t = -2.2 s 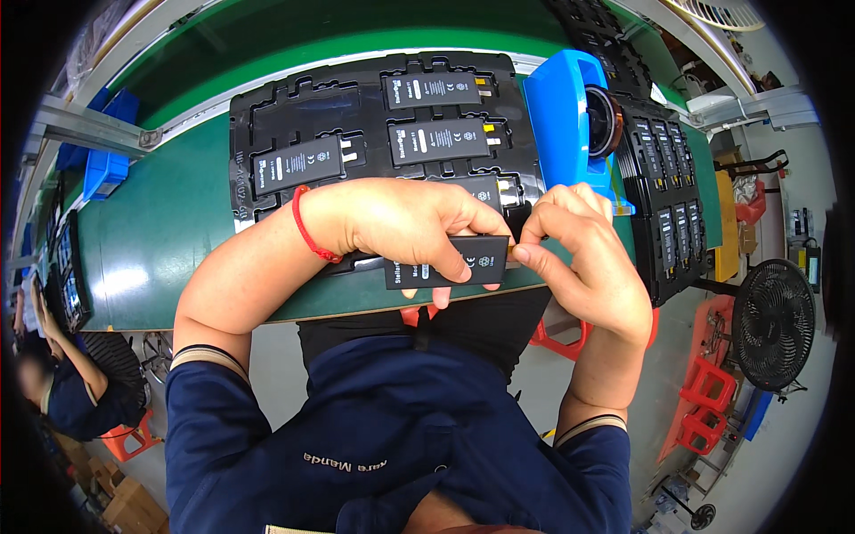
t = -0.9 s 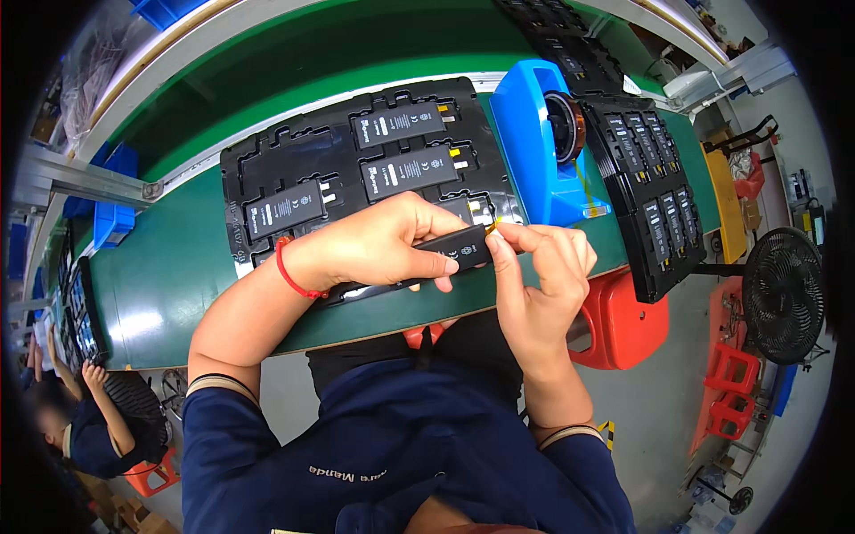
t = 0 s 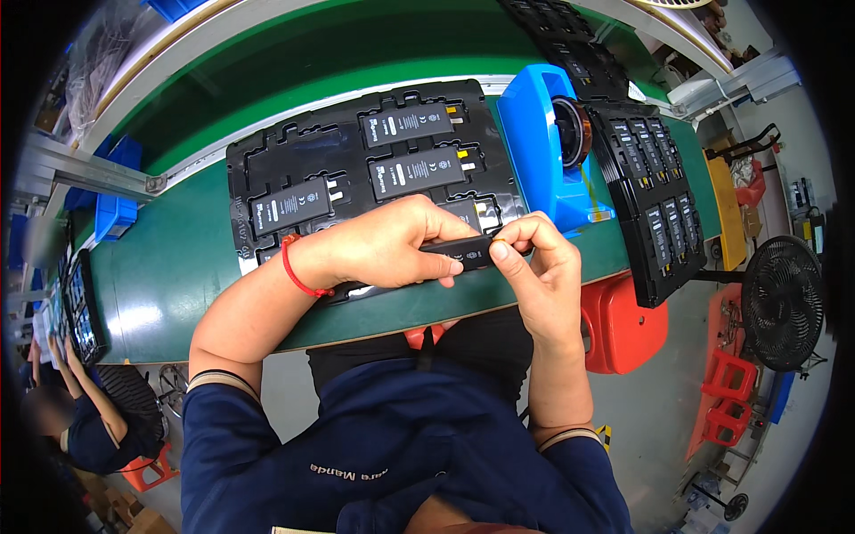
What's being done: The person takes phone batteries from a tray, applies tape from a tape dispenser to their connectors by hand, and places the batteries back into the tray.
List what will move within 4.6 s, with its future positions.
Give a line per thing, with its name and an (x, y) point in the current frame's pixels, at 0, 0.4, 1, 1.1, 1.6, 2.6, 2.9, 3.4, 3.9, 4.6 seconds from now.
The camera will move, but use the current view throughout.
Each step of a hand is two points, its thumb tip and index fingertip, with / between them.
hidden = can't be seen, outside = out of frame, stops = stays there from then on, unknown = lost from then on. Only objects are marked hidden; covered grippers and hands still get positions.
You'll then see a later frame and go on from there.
black phone battery: (448, 258) (462, 257) (312, 143) (310, 148) (288, 156) stops
black phone battery: (290, 206) (290, 206) (290, 206) (290, 206) (290, 206) (297, 201) (294, 172) (430, 260) (427, 290) (427, 290)
small piece of amber tape: (496, 234) (423, 179) (336, 122) (334, 129) (325, 138) stops
small piece of amber tape: hidden hidden hidden hidden hidden (599, 211) (596, 220) (599, 248) (489, 271) (482, 268)
left hand: (457, 272)/(482, 261) (469, 273)/(474, 268) (311, 143)/(328, 115) (302, 148)/(317, 121) (297, 169)/(304, 142) (301, 209)/(281, 190) (320, 178)/(309, 173) (463, 254)/(477, 236) (451, 298)/(476, 287) (450, 298)/(477, 285)
right hand: (490, 244)/(498, 242) (502, 243)/(503, 239) (568, 246)/(577, 214) (567, 246)/(575, 215) (616, 223)/(621, 208) (597, 219)/(593, 222) (594, 228)/(591, 232) (601, 249)/(602, 254) (500, 271)/(507, 267) (494, 271)/(501, 265)

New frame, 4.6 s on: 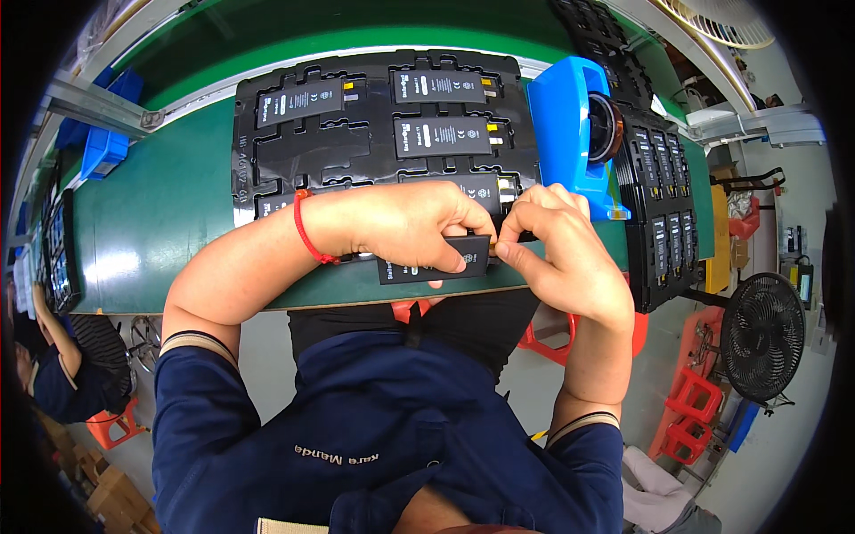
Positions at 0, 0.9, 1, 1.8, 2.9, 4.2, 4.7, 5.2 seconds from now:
black phone battery: (434, 260) (434, 260) (433, 259) (454, 226) (457, 227) (487, 211) (298, 142) (296, 158)
small piece of amber tape: (494, 246) (494, 244) (493, 242) (507, 197) (506, 211) hidden (360, 113) (348, 137)
left hand: (457, 272)/(485, 262) (458, 272)/(483, 261) (456, 272)/(483, 263) (473, 235)/(490, 222) (463, 242)/(483, 229) (473, 207)/(505, 193) (325, 136)/(353, 92) (316, 158)/(326, 127)
right hand: (506, 250)/(514, 246) (502, 250)/(511, 246) (501, 250)/(510, 246) (513, 227)/(526, 228) (502, 223)/(515, 224) (510, 247)/(515, 236) (556, 248)/(591, 215) (569, 247)/(582, 227)

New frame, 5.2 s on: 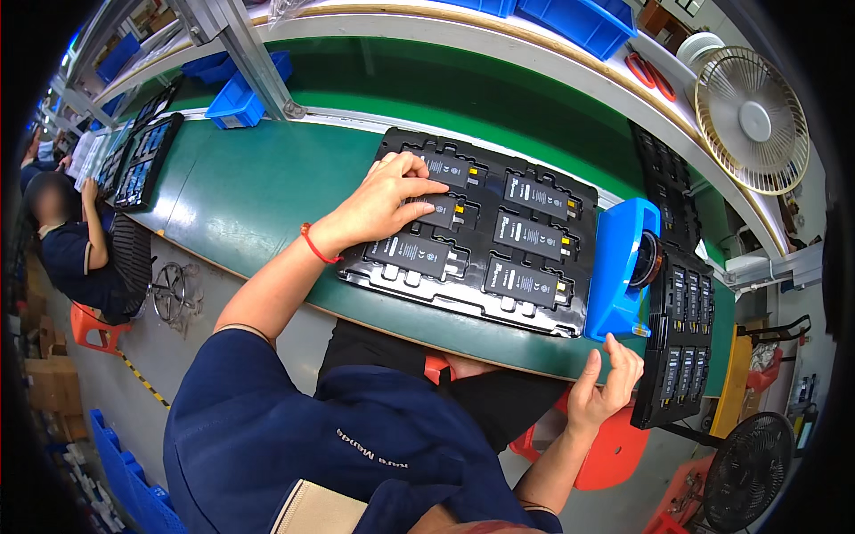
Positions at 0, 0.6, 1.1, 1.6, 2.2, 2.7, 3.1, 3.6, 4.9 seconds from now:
black phone battery: (407, 252) (407, 252) (407, 252) (449, 252) (526, 263) (498, 314) (489, 314) (489, 313) (518, 289)
small piece of amber tape: hidden hidden hidden (632, 338) (630, 351) (534, 335) (523, 334) (523, 329) (534, 309)
left hand: (427, 215)/(444, 195) (410, 219)/(414, 200) (414, 239)/(422, 216) (408, 263)/(413, 232) (506, 257)/(518, 252) (502, 336)/(521, 335) (497, 341)/(515, 341) (496, 339)/(513, 339) (509, 318)/(520, 311)
right hand: (596, 350)/(610, 336) (662, 352)/(663, 346) (638, 324)/(640, 322) (632, 339)/(629, 342) (632, 355)/(629, 358) (548, 332)/(554, 330) (535, 328)/(542, 327) (530, 327)/(537, 328) (536, 312)/(547, 307)

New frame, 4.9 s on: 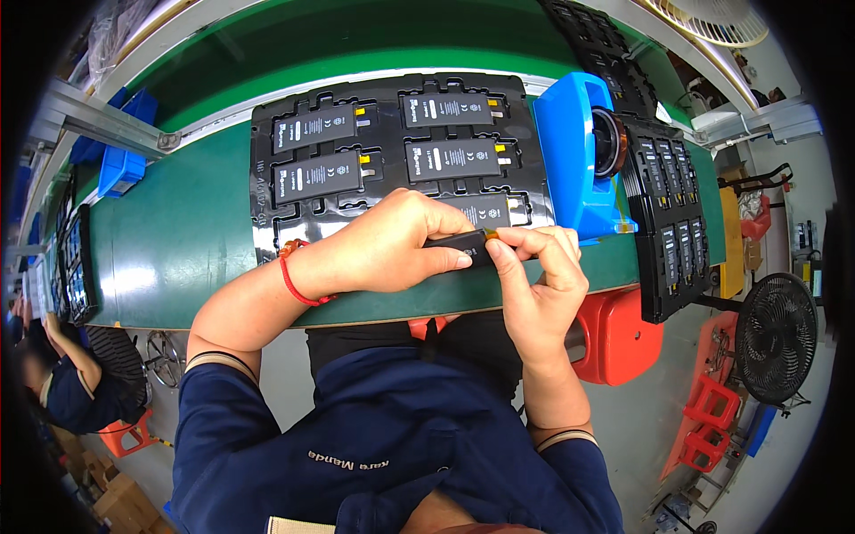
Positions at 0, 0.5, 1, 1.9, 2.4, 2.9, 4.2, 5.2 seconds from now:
black phone battery: (444, 251) (445, 256) (469, 235) (355, 208) (652, 163) stops
black plastic battery tray: (395, 171) (395, 171) (395, 171) (395, 171) (394, 169) (384, 150) (662, 216) (662, 214)
small piece of amber tape: (492, 235) hidden hidden (384, 203) (382, 203) hidden hidden hidden
left hand: (462, 265)/(472, 250) (461, 269)/(466, 252) (447, 255)/(455, 230) (316, 225)/(316, 184) (287, 208)/(263, 181) (225, 195)/(235, 167) unknown
right hand: (491, 245)/(501, 237) (488, 246)/(495, 246) (503, 251)/(508, 211) (539, 227)/(550, 204) (534, 193)/(559, 173) (540, 156)/(515, 119) (668, 289)/(670, 287) (674, 289)/(682, 300)

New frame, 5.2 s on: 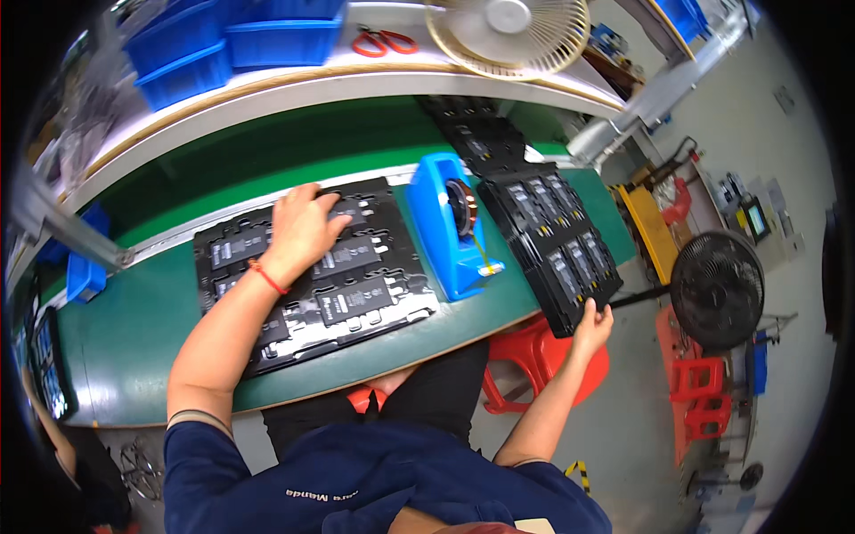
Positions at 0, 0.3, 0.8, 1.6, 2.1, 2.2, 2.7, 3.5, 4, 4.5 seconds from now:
black phone battery: (339, 216) (339, 214) (347, 253) (365, 287) (373, 332) (375, 333) (373, 335) (374, 324) (374, 312) (373, 309)
small piece of amber tape: hidden hidden (482, 255) (492, 272) (432, 311) (416, 316) (413, 317) (416, 309) (417, 295) (418, 296)
left hand: (345, 220)/(338, 202) (336, 222)/(330, 202) (362, 239)/(360, 231) (382, 277)/(399, 257) (391, 332)/(412, 323) (393, 333)/(415, 326) (392, 338)/(417, 329) (388, 333)/(417, 321) (394, 321)/(414, 309) (390, 321)/(413, 309)
right hand: (590, 301)/(605, 307) (576, 289)/(591, 279) (487, 262)/(487, 261) (495, 282)/(492, 285) (445, 316)/(450, 313) (433, 318)/(438, 314) (428, 319)/(433, 315) (440, 305)/(452, 306) (429, 306)/(432, 301) (424, 306)/(429, 298)

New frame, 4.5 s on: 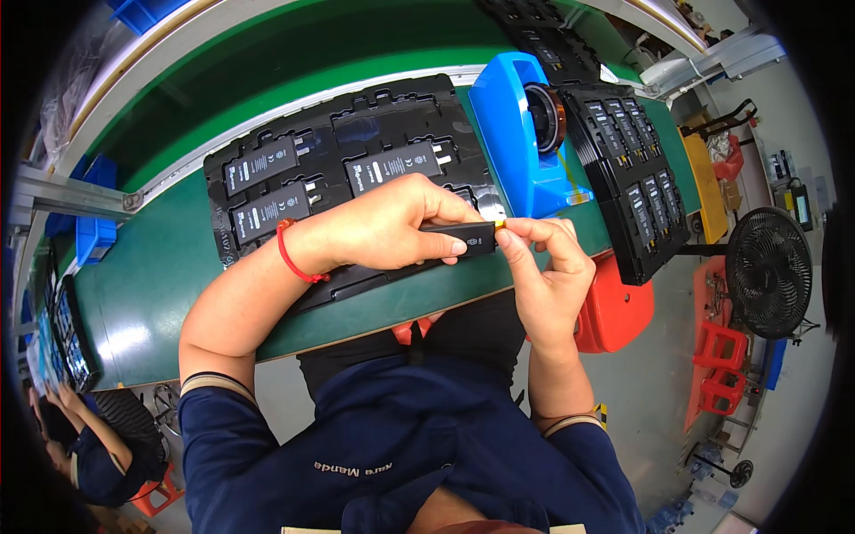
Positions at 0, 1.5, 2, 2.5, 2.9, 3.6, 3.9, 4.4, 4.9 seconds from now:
black phone battery: (448, 242) (389, 118) stops
black phone battery: (394, 168) (394, 168) (406, 162) (390, 143) (428, 210) (432, 262) (432, 263) (433, 259) (436, 254)
small piece of amber tape: (500, 224) (424, 107) stops
small piece of amber tape: hidden hidden (565, 179) (576, 200) (570, 201) (489, 250) (488, 246) (487, 242) (488, 235)
left hand: (459, 251)/(487, 238) (393, 117)/(395, 94) (407, 177)/(395, 146) (414, 151)/(407, 133) (446, 209)/(469, 181) (449, 271)/(483, 258) (450, 270)/(483, 256) (451, 269)/(482, 253) (452, 263)/(488, 244)
right hand: (500, 235)/(508, 226) (583, 204)/(593, 183) (573, 185)/(572, 182) (573, 207)/(570, 209) (572, 215)/(569, 214) (501, 250)/(511, 247) (498, 248)/(507, 242) (499, 246)/(508, 242) (496, 241)/(512, 241)

